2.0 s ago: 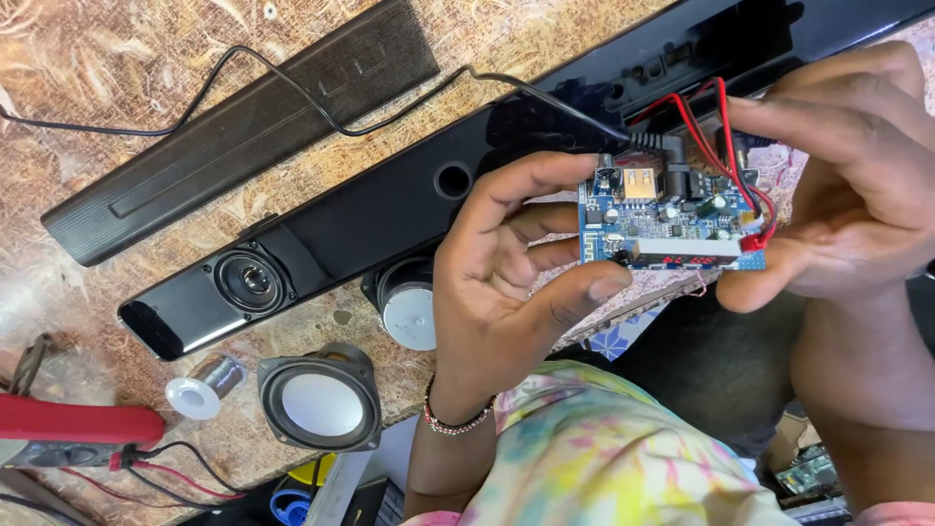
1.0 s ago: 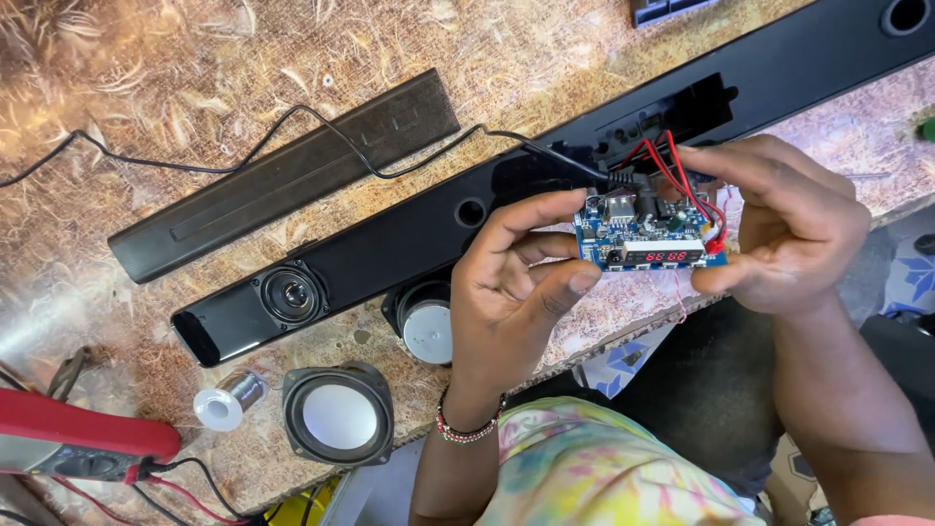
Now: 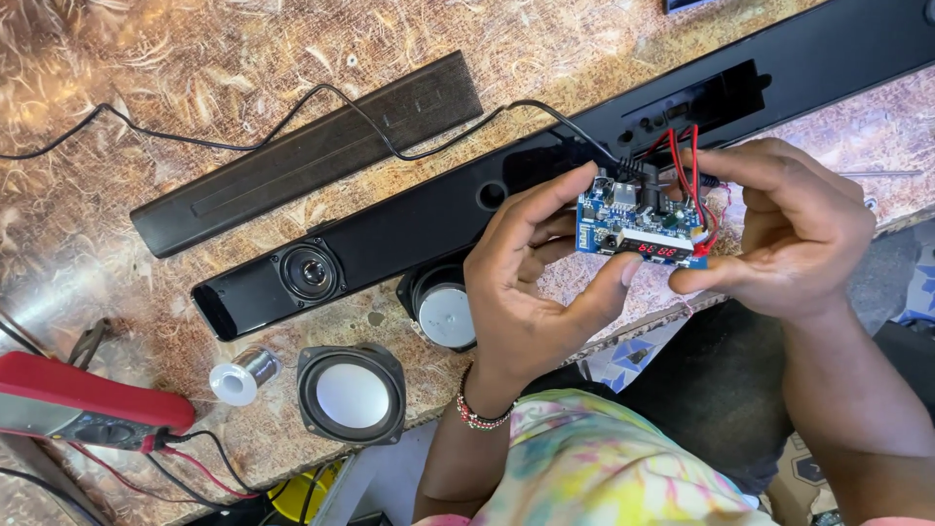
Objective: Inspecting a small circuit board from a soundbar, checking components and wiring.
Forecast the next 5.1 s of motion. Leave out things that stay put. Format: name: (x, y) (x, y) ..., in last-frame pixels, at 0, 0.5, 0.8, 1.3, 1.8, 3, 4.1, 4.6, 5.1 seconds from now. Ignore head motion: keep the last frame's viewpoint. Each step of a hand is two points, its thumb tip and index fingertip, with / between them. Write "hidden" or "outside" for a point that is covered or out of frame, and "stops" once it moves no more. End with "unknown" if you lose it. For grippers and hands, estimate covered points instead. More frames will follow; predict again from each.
left hand: (631, 259)/(587, 175) (622, 260)/(589, 171) (617, 263)/(580, 179) (620, 263)/(582, 180) (621, 263)/(582, 179) (622, 260)/(600, 177) (620, 258)/(605, 161) stops
right hand: (670, 296)/(712, 155) (671, 298)/(713, 153) (665, 298)/(705, 156) (669, 299)/(707, 155) (670, 299)/(707, 156) (817, 493)/(830, 506) (652, 277)/(741, 162) (650, 291)/(751, 166) (648, 300)/(763, 167)

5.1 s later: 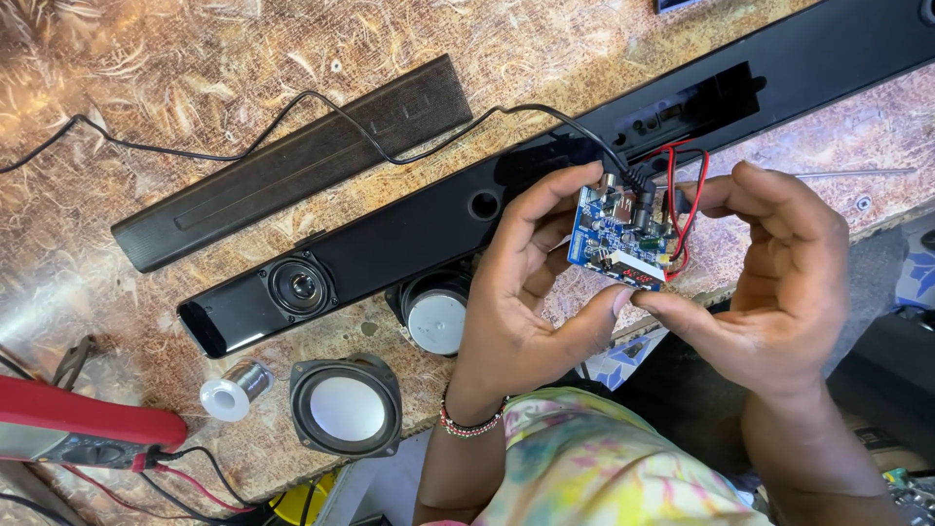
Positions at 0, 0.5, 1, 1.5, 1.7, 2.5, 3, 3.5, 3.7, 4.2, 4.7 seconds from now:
left hand: (620, 288)/(592, 172) (614, 288)/(586, 173) (611, 289)/(587, 179) (612, 287)/(571, 176) (612, 282)/(559, 181) (585, 285)/(560, 183) stops
right hand: (643, 310)/(757, 175) (639, 308)/(753, 174) (636, 305)/(753, 176) (645, 302)/(753, 159) (648, 301)/(758, 149) (650, 301)/(766, 155) stops

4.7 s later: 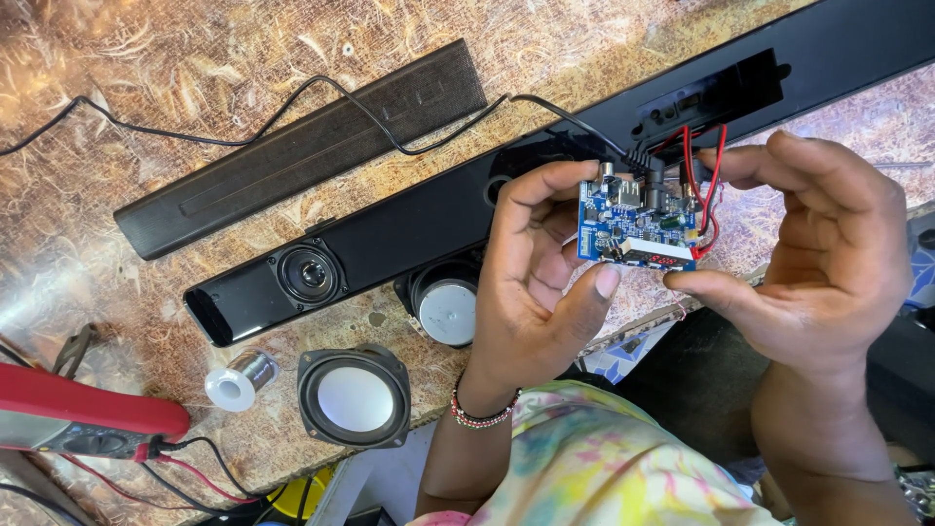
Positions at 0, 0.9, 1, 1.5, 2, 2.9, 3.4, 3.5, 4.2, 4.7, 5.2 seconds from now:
small blue circuit board with attached wires: (638, 224) (633, 225) (629, 226) (630, 227) (627, 227) (655, 220) stops
left hand: (608, 272)/(583, 173) (580, 257)/(599, 182) (579, 255)/(600, 182) (576, 254)/(604, 184) (571, 249)/(598, 187) (624, 275)/(619, 199) (622, 273)/(620, 203) (622, 273)/(618, 199) stops
right hand: (670, 297)/(797, 144) (650, 271)/(709, 203) (652, 271)/(694, 215) (649, 272)/(645, 234) (636, 287)/(652, 243) (693, 233)/(681, 212) (685, 232)/(689, 204) (694, 227)/(687, 204) (675, 237)/(686, 210) (657, 257)/(681, 221) (656, 265)/(666, 231)

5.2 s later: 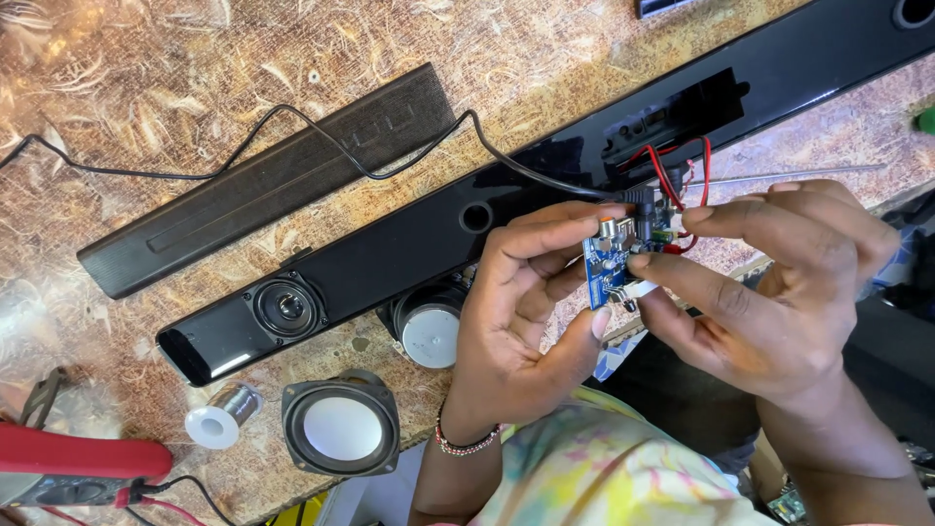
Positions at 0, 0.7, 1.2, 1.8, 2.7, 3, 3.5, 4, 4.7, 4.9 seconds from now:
small blue circuit board with attached wires: (630, 256) (634, 258) (651, 250) (647, 251) (628, 246) (629, 245) (627, 241) (623, 234) (648, 238) (651, 252)
left hand: (599, 314)/(589, 231) (593, 319)/(584, 221) (576, 323)/(573, 217) (566, 324)/(565, 217) (604, 306)/(595, 238) (602, 308)/(593, 239) (603, 300)/(594, 233) (603, 295)/(586, 225) (612, 302)/(602, 224) (620, 313)/(608, 235)
right hand: (633, 292)/(640, 258) (637, 321)/(653, 267) (672, 279)/(687, 251) (668, 288)/(700, 244) (649, 264)/(661, 229) (639, 263)/(654, 227) (633, 258)/(651, 226) (635, 257)/(639, 223) (660, 295)/(747, 198) (669, 297)/(749, 215)

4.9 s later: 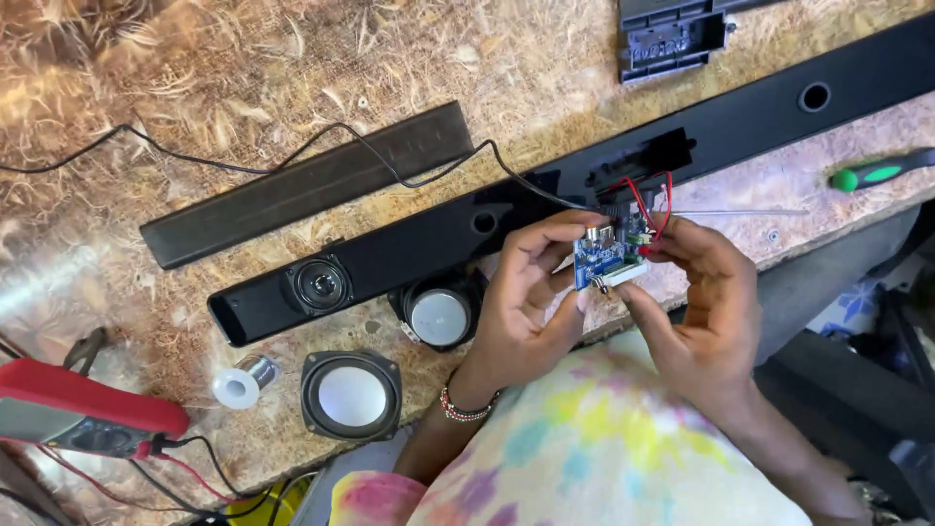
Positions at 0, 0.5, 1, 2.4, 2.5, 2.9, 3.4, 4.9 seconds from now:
small blue circuit board with attached wires: (611, 253) (589, 262) (587, 270) (583, 263) (584, 272) (583, 266) (586, 268) (577, 255)
left hand: (585, 292)/(579, 236) (578, 309)/(538, 267) (567, 313)/(555, 284) (568, 294)/(548, 276) (564, 313)/(554, 300) (566, 297)/(549, 285) (575, 308)/(552, 291) (566, 287)/(532, 241)
right hand: (626, 291)/(683, 232) (618, 279)/(637, 242) (599, 298)/(606, 249) (591, 294)/(596, 247) (591, 291)/(595, 248) (586, 288)/(595, 248) (583, 292)/(598, 246) (591, 293)/(607, 252)

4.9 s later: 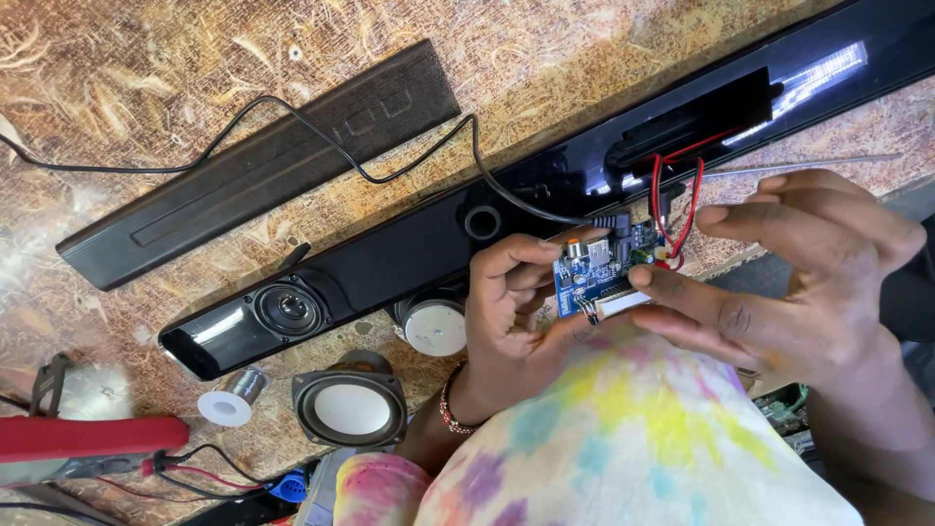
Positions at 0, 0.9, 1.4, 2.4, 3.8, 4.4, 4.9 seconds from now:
small blue circuit board with attached wires: (609, 272) (607, 260) (578, 248) (573, 257) stops
left hand: (593, 312)/(548, 258) (579, 307)/(561, 223) (580, 309)/(551, 202) (571, 301)/(553, 208) (572, 304)/(554, 206) (569, 303)/(552, 204) (577, 307)/(553, 208)
right hand: (627, 318)/(650, 269) (609, 323)/(613, 276) (571, 304)/(587, 257) outside/(679, 470) (641, 381)/(640, 279) (667, 395)/(675, 318) (647, 259)/(683, 284)

